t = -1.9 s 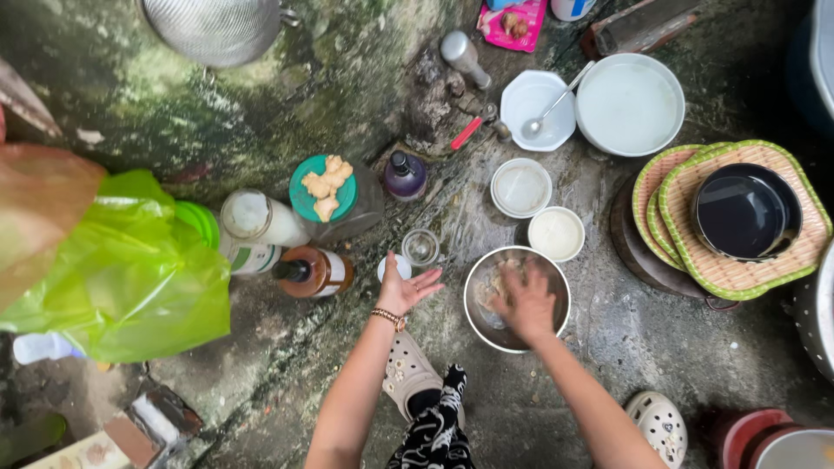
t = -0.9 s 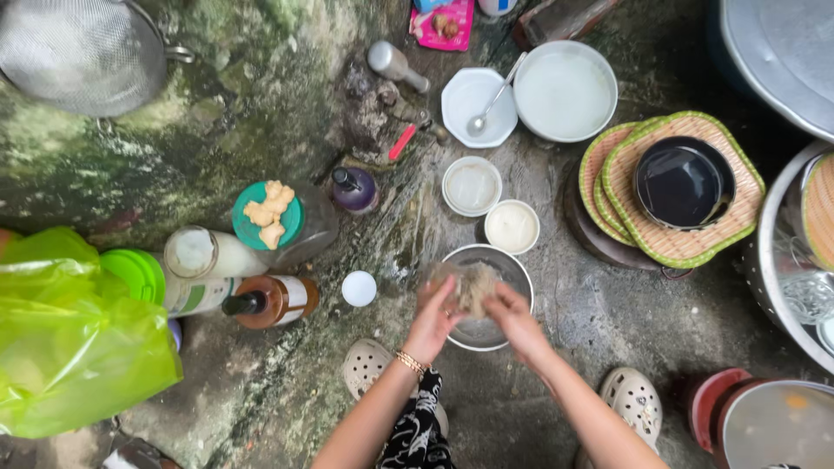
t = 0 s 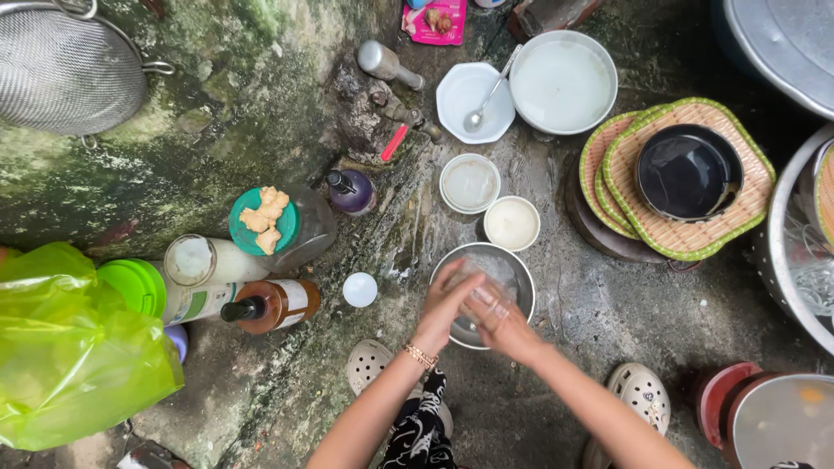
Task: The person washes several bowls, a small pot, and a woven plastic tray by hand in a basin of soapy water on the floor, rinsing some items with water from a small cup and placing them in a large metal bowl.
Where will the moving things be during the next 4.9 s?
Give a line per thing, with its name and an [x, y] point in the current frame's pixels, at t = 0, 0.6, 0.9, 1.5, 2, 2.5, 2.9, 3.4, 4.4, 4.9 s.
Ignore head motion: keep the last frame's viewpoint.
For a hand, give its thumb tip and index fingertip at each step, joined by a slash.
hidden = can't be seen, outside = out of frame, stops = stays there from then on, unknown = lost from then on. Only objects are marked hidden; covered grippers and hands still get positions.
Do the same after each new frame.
small clear plastic jar: [480, 300] [478, 294] [472, 291] [468, 293] [452, 284] [456, 286] [461, 292] [463, 297] [448, 287] [458, 298]
beige mesh dish scrubber: hidden hidden [485, 296] [482, 308] [491, 304] [492, 290] [483, 294] [469, 312] [492, 276] [489, 302]
left hand: [478, 281]/[469, 263] [473, 275]/[463, 264] [468, 285]/[468, 255] [467, 285]/[465, 257] [450, 271]/[434, 247] [426, 268]/[422, 260] [449, 273]/[444, 270] [438, 263]/[451, 269] [443, 301]/[420, 257] [427, 278]/[440, 278]
right hand: [474, 330]/[462, 292] [473, 317]/[468, 285] [468, 321]/[464, 285] [474, 322]/[472, 293] [482, 321]/[489, 287] [511, 279]/[493, 274] [469, 297]/[467, 289] [459, 327]/[461, 311] [495, 301]/[489, 271] [482, 326]/[476, 292]

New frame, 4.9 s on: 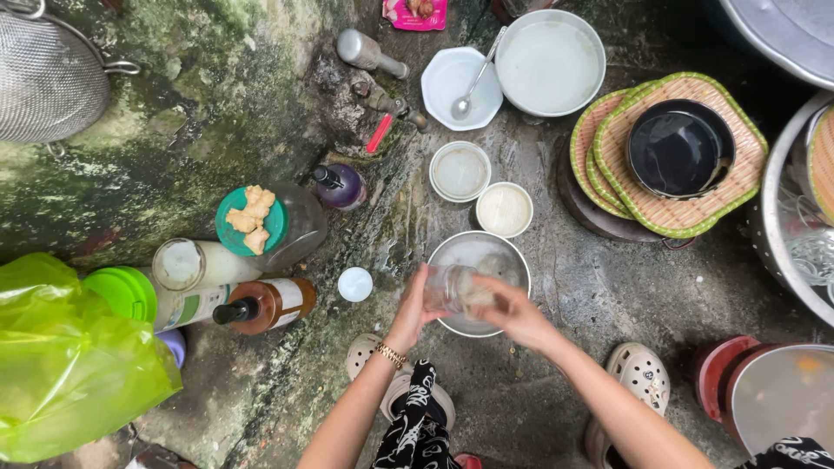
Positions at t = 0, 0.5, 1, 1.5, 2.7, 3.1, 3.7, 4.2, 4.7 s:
small clear plastic jar: [452, 288] [460, 300] [467, 292] [469, 295] [458, 285] [457, 288] [456, 280] [468, 297] [472, 281]
beige mesh dish scrubber: [482, 290] [459, 302] [471, 301] [497, 304] [459, 281] [490, 284] [475, 266] [488, 290] [481, 286]
left hand: [420, 269]/[434, 268] [458, 278]/[458, 266] [466, 290]/[472, 275] [485, 320]/[461, 272] [464, 283]/[447, 261] [480, 310]/[449, 267] [419, 265]/[446, 260] [454, 287]/[448, 269] [468, 285]/[456, 247]
right hand: [476, 315]/[469, 281] [457, 329]/[458, 288] [456, 322]/[454, 300] [476, 317]/[476, 306] [448, 302]/[452, 284] [480, 258]/[472, 248] [480, 252]/[465, 248] [463, 298]/[465, 275] [475, 273]/[465, 273]

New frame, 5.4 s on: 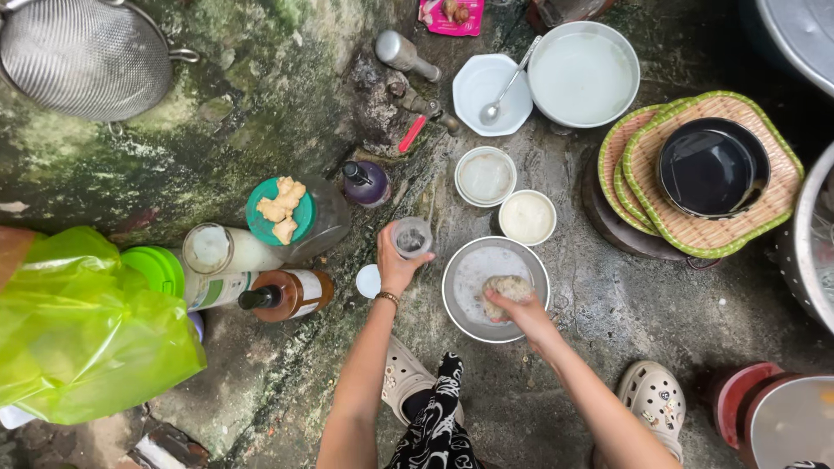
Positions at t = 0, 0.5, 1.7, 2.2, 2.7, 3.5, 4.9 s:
round white jar lid: [370, 280] [377, 281] [497, 300] [492, 295] [497, 306] [416, 244] [408, 244]
beige mesh dish scrubber: [506, 294] [512, 298] [516, 282] [531, 287] [498, 285] [493, 307] [493, 307]
small cream-white rice bowl: [526, 218] [526, 218] [526, 218] [526, 218] [526, 218] [535, 220] [467, 285]
left hand: [434, 256]/[398, 221] [403, 293]/[367, 267] [477, 281]/[506, 279] [507, 317]/[484, 267] [510, 328]/[496, 277] [441, 264]/[400, 221] [454, 301]/[436, 266]
right hand: [488, 294]/[491, 284] [497, 309]/[504, 294] [508, 272]/[507, 263] [543, 269]/[520, 265] [489, 299]/[505, 279] [549, 239]/[561, 234] [527, 298]/[547, 281]

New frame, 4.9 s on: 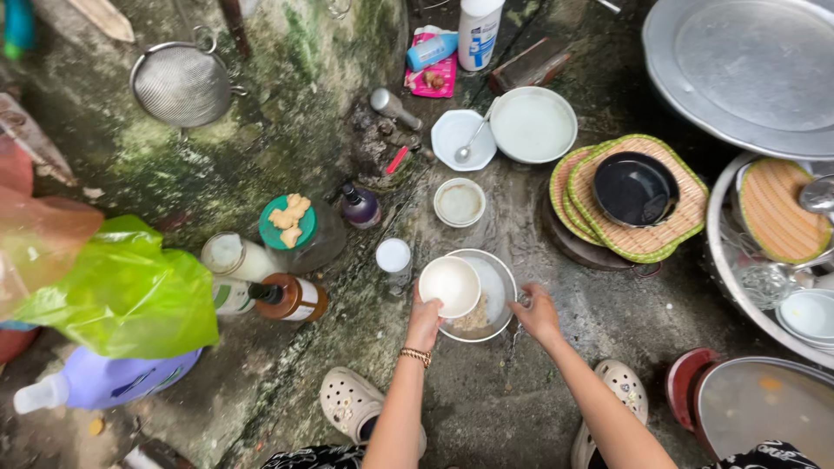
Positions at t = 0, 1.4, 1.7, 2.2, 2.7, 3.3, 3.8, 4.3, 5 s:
beige mesh dish scrubber: [472, 314] [518, 333] [523, 334] [526, 338] [529, 336] [510, 342] [523, 327] [522, 338] [545, 337]
small cream-white rice bowl: [450, 287] [480, 315] [485, 317] [495, 317] [494, 321] [514, 330] [522, 332] [517, 332] [492, 319]
small round metal basin: [472, 294] [530, 329] stops
left hand: [440, 303]/[422, 276] [459, 309]/[452, 299] [466, 309]/[461, 297] [477, 309]/[470, 299] [486, 316]/[468, 299] [492, 319]/[486, 308] [507, 316]/[507, 310] [499, 314]/[491, 305] [497, 331]/[502, 327]
right hand: [504, 298]/[520, 283] [533, 350]/[527, 342] [542, 342]/[537, 336] [539, 350]/[532, 341] [575, 314]/[569, 301] [510, 348]/[508, 339] [507, 333]/[506, 318] [516, 345]/[514, 325] [530, 335]/[525, 324]

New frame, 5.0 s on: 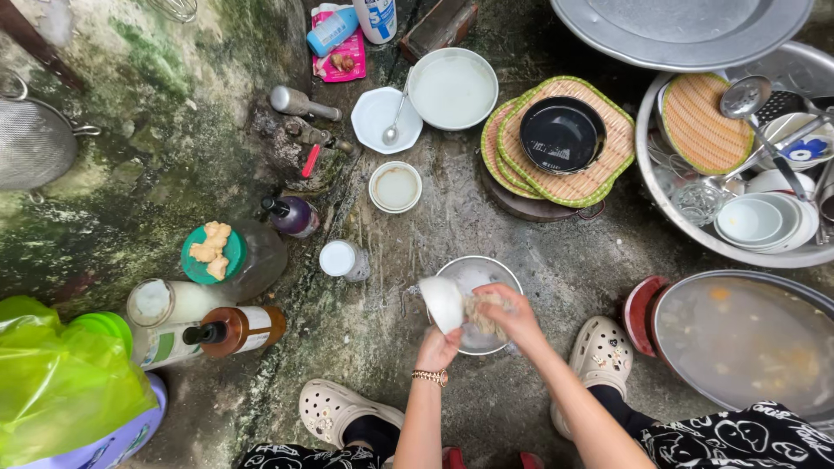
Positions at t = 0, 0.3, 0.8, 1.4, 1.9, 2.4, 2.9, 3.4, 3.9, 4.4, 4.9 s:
beige mesh dish scrubber: [487, 313] [479, 294] [471, 311] [479, 283] [453, 277] [487, 314] [465, 293] [458, 288] [461, 299] [449, 324] [466, 307]
small cream-white rice bowl: [442, 304] [455, 306] [443, 306] [452, 307] [471, 312] [450, 294] [457, 321] [454, 295] [462, 308] [445, 304] [435, 305]
left hand: [453, 312]/[458, 308] [471, 317]/[473, 328] [452, 316]/[461, 321] [464, 319]/[475, 319] [472, 326]/[480, 322] [438, 298]/[426, 285] [437, 319]/[442, 291] [433, 286]/[432, 279] [443, 295]/[443, 286] [425, 294]/[425, 287] [423, 304]/[409, 285]
right hand: [479, 312]/[474, 302] [477, 277]/[465, 267] [466, 311]/[460, 294] [467, 273]/[457, 267] [442, 277]/[437, 278] [490, 292]/[475, 285] [461, 305]/[457, 285] [456, 310]/[456, 278] [458, 305]/[452, 291] [457, 333]/[448, 315] [473, 318]/[458, 297]

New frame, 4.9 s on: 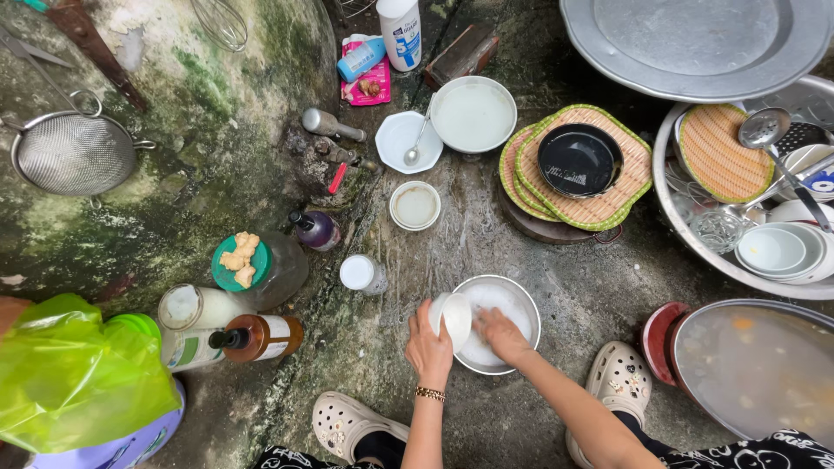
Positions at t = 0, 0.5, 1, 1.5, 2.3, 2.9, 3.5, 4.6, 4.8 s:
beige mesh dish scrubber: [481, 324] [479, 310] [477, 338] [471, 316] [484, 312] [498, 302] [482, 305] [489, 340] [488, 309]
small cream-white rice bowl: [451, 320] [483, 333] [473, 326] [477, 329] [480, 330] [485, 326] [484, 329] [475, 332] [466, 325]
left hand: [439, 318]/[426, 299] [468, 314]/[464, 303] [451, 313]/[453, 307] [457, 326]/[453, 310] [460, 331]/[464, 306] [471, 327]/[464, 296] [463, 312]/[466, 305] [468, 321]/[457, 310] [458, 316]/[444, 302]
right hand: [487, 335]/[472, 314] [487, 327]/[484, 306] [490, 351]/[475, 333] [488, 334]/[480, 313] [488, 319]/[481, 303] [495, 310]/[491, 291] [487, 310]/[484, 274] [500, 346]/[482, 332] [500, 322]/[495, 306]

